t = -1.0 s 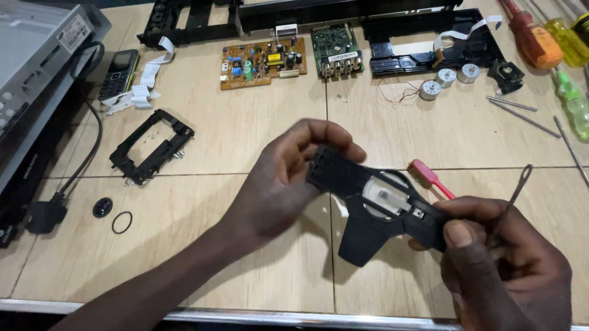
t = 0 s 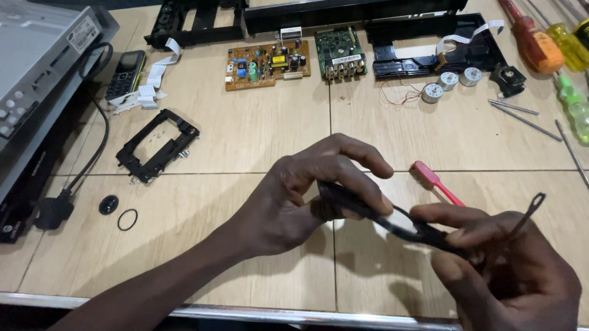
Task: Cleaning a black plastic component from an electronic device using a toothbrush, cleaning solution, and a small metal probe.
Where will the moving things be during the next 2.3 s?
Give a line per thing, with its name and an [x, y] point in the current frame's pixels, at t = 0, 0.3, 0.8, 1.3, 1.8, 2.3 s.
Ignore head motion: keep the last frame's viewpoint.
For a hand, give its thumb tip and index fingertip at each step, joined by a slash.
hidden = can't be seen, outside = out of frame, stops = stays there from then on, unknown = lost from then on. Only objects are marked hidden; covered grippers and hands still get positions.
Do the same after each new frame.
black plastic bracket with white disc: [394, 221] [391, 220] [393, 206] [383, 197] [369, 186] [369, 184]
thin metal probe with eyelet: [514, 232] [495, 231] [500, 234] [540, 219] [434, 215] [396, 211]
left hand: [363, 205]/[381, 206] [366, 214]/[379, 217] [366, 191]/[381, 182] [360, 187]/[367, 179] [350, 179]/[350, 175] [350, 178]/[351, 175]
right hand: [436, 248]/[456, 248] [419, 247]/[435, 242] [416, 239]/[436, 232] [482, 230]/[476, 214] [446, 235]/[455, 188] [427, 231]/[414, 208]

